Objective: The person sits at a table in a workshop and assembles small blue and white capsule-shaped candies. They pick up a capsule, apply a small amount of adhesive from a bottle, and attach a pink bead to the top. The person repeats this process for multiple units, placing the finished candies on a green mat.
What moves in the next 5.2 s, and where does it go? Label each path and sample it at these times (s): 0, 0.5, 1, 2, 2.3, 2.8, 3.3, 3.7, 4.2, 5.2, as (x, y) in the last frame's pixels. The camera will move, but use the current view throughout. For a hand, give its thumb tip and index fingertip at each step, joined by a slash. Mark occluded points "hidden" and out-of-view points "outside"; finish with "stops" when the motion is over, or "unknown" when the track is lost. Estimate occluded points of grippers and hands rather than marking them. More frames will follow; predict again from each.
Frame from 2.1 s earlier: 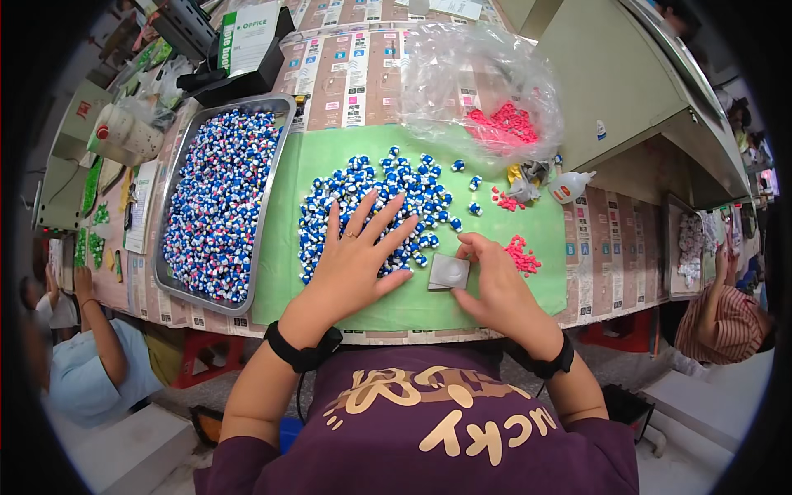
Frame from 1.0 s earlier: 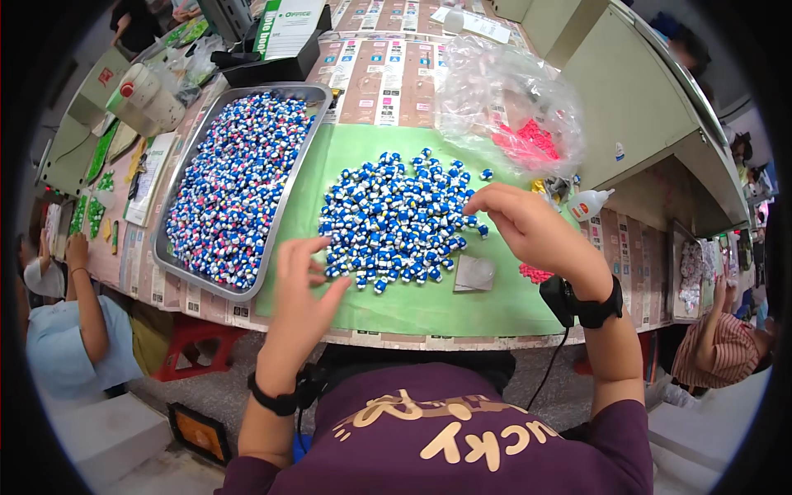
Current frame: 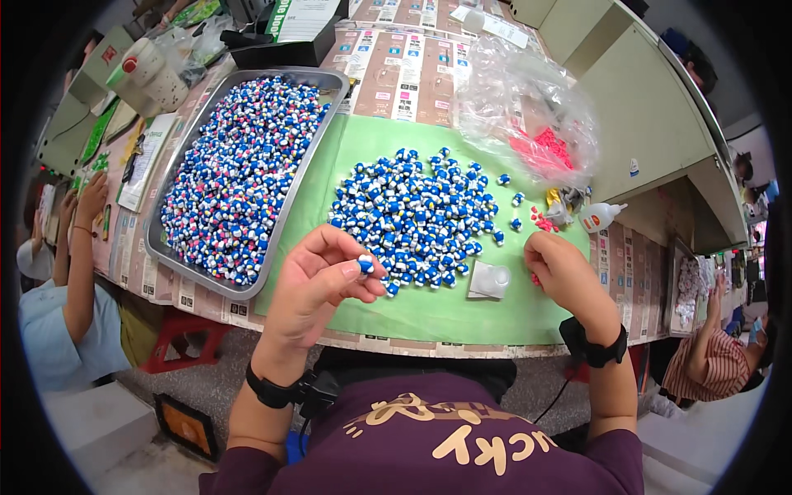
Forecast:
blue and white capsule: (366, 264) (450, 294) (444, 287) (434, 276) (449, 275) (469, 277) (394, 271) hidden hidden hidden
blue and white capsule: hidden hidden hidden hidden hidden hidden hidden hidden (394, 289) (432, 306)
tiny pink bead: hidden hidden hidden hidden (508, 271) (477, 281) hidden hidden hidden hidden
left hand: (355, 264)/(360, 254) (438, 295)/(447, 281) (476, 319)/(480, 316) (427, 285)/(433, 259) (444, 289)/(445, 262) (460, 296)/(460, 275) (383, 282)/(372, 276) (224, 216)/(214, 205) (395, 302)/(392, 287) (427, 298)/(441, 289)
right hand: (536, 265)/(537, 261) (530, 301)/(552, 297) (493, 328)/(507, 332) (524, 273)/(518, 269) (518, 276)/(532, 276) (479, 288)/(505, 296) (532, 279)/(563, 276) (550, 275)/(550, 275) (535, 273)/(534, 272) (528, 283)/(536, 282)

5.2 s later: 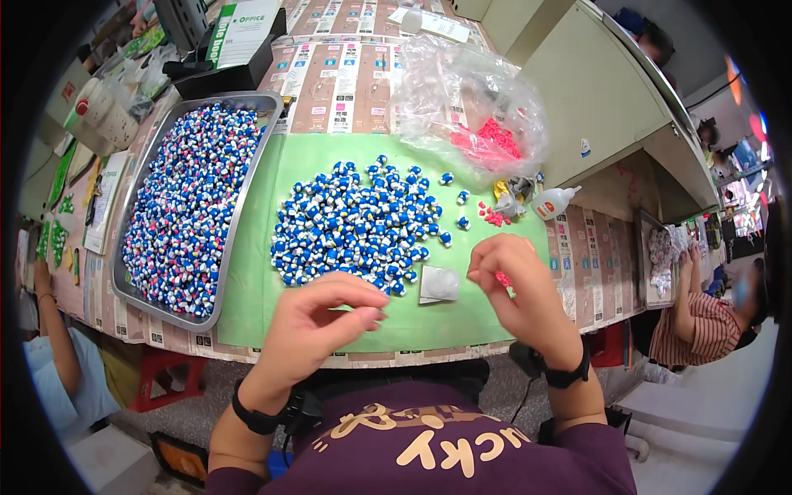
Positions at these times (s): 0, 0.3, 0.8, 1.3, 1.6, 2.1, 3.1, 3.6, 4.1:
blue and white capsule: (377, 319) (389, 315) (408, 308) (427, 301) (380, 292) (401, 288) (187, 255) hidden hidden
tiny pink bead: hidden hidden (431, 319) (445, 290) (451, 276) (445, 281) hidden hidden hidden
left hand: (372, 312)/(385, 301) (419, 327)/(431, 320) (421, 320)/(424, 315) (412, 310)/(415, 300) (373, 301)/(390, 280) (397, 306)/(396, 278) (188, 265)/(179, 261) (192, 267)/(188, 259) (327, 305)/(323, 292)
right hand: (481, 283)/(486, 281) (443, 332)/(457, 337) (439, 325)/(471, 330) (442, 307)/(467, 306) (472, 274)/(470, 273) (455, 283)/(479, 285) (519, 288)/(534, 274) (496, 275)/(500, 270) (493, 275)/(489, 275)

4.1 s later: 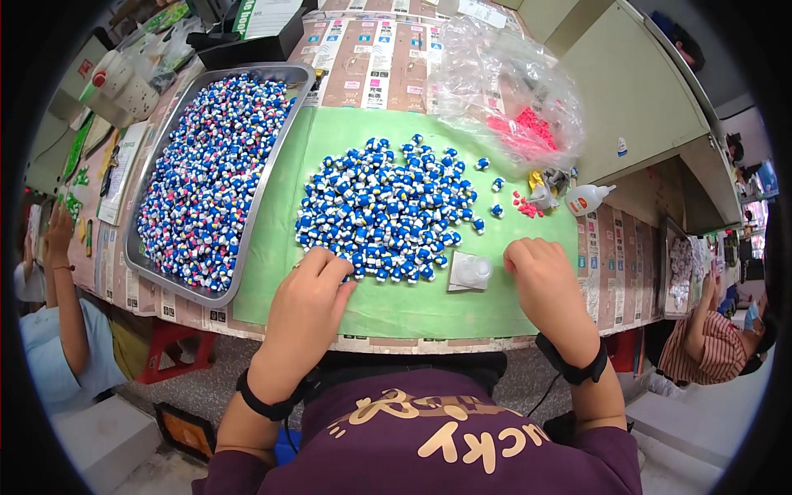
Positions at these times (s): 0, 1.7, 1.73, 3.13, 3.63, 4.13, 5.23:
blue and white capsule: (348, 278) (376, 272) (379, 272) (376, 262) (370, 263) (430, 272) (423, 289)
left hand: (350, 287)/(347, 272) (372, 280)/(383, 260) (375, 280)/(384, 260) (375, 283)/(362, 260) (367, 281)/(358, 260) (421, 293)/(419, 267) (420, 306)/(411, 295)
right hand: (520, 266)/(516, 266) (494, 254)/(500, 247) (494, 254)/(500, 248) (500, 265)/(503, 266) (499, 262)/(490, 265) (481, 287)/(520, 288) (514, 279)/(549, 287)

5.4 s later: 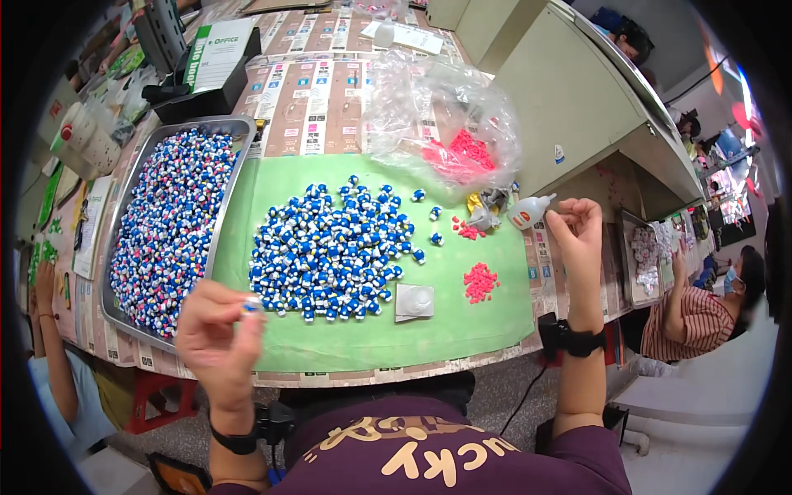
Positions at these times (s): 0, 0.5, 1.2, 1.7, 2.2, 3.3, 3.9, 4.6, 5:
small white glue bottle: (528, 212) (545, 210) (494, 287) (464, 283) (459, 282) (459, 283) (459, 283) (467, 278) (541, 217)
left hand: (255, 314)/(237, 315) (146, 287)/(136, 270) (180, 280)/(171, 244) (181, 276)/(178, 267) (177, 282)/(169, 281) (181, 285)/(173, 285) (181, 286)/(172, 286) (207, 290)/(197, 275) (311, 323)/(309, 315)
right hand: (548, 216)/(566, 208) (536, 214)/(545, 198) (491, 299)/(497, 274) (483, 287)/(470, 267) (481, 280)/(467, 267) (475, 282)/(465, 275) (472, 285)/(464, 276) (477, 288)/(471, 263) (530, 221)/(544, 205)

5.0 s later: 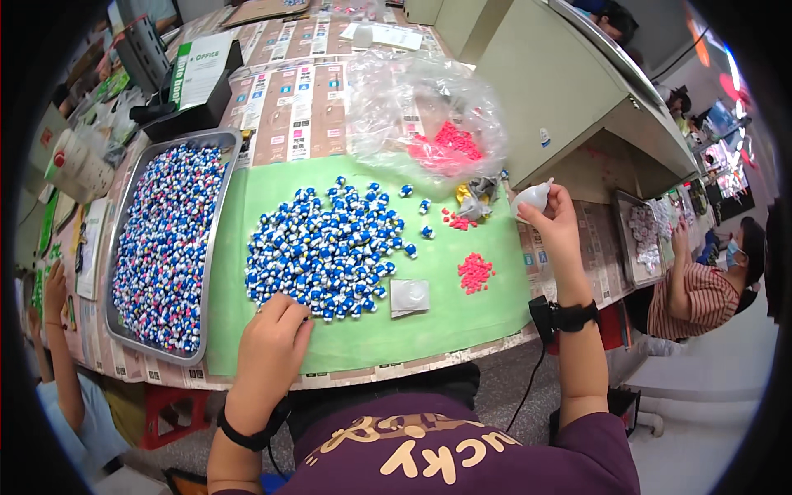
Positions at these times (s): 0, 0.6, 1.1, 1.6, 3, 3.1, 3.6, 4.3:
small white glue bottle: (531, 200) (514, 192) stops
blue and white capsule: hidden (274, 317) hidden hidden (348, 316) (348, 317) (347, 317) (372, 317)
tiny pink bead: hidden hidden hidden (401, 343) hidden hidden hidden (379, 320)
left hand: (308, 326)/(306, 318) (269, 323)/(271, 307) (348, 332)/(357, 316) (395, 359)/(399, 341) (348, 326)/(358, 302) (347, 326)/(356, 302) (347, 327)/(351, 305) (367, 336)/(361, 311)
right hand: (521, 205)/(534, 189) (522, 232)/(535, 216) (499, 273)/(498, 269) (420, 350)/(424, 347) (448, 295)/(444, 297) (447, 295)/(443, 296) (446, 297)/(441, 301) (389, 319)/(414, 326)

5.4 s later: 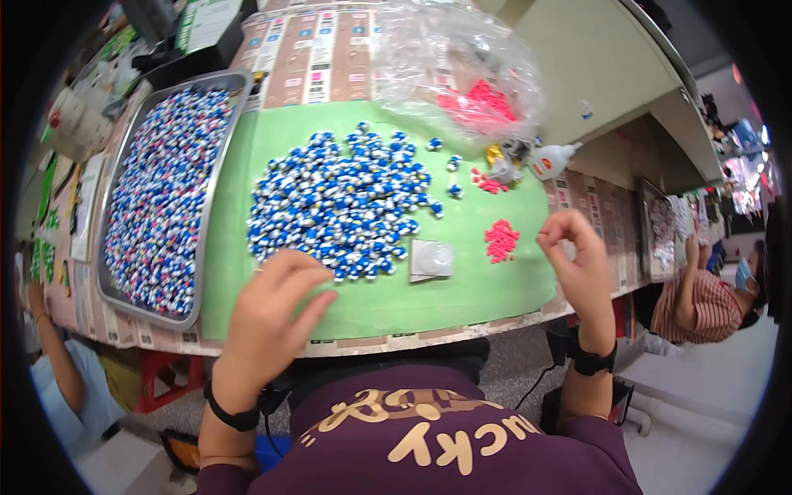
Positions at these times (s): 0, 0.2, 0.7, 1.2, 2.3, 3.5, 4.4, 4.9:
blue and white capsule: hidden hidden (314, 279) (417, 306) (370, 270) (376, 297) hidden hidden
tiny pink bead: hidden hidden hidden (421, 299) (450, 261) hidden hidden hidden
left hand: (311, 286)/(306, 268) (340, 288)/(341, 273) (309, 283)/(319, 267) (409, 293)/(426, 288) (366, 287)/(370, 256) (355, 302)/(350, 300) (376, 291)/(374, 269) (382, 277)/(388, 266)
right hand: (543, 240)/(550, 236) (532, 263)/(536, 258) (517, 261)/(520, 256) (435, 303)/(445, 302) (474, 259)/(468, 261) (454, 270)/(497, 262) (496, 257)/(494, 256) (492, 263)/(488, 261)

